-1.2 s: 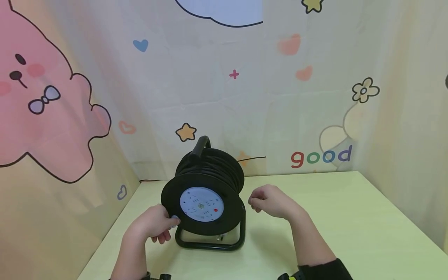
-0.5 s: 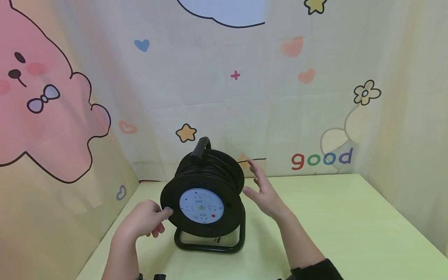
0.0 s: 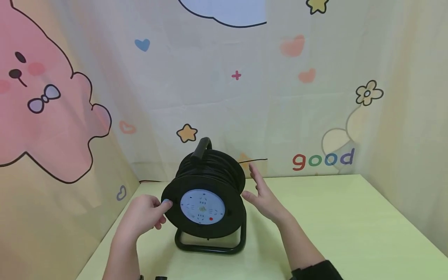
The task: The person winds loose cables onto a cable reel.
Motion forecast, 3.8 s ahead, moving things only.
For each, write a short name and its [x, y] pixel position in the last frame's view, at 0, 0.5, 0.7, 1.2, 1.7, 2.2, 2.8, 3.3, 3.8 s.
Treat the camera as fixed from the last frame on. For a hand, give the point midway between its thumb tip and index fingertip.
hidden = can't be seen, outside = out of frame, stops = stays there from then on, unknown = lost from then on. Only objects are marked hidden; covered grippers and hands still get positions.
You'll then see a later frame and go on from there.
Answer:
left hand: [174, 205] [178, 197] [181, 193] [185, 186] [197, 184] [218, 189] [237, 204] [240, 214] [239, 223]

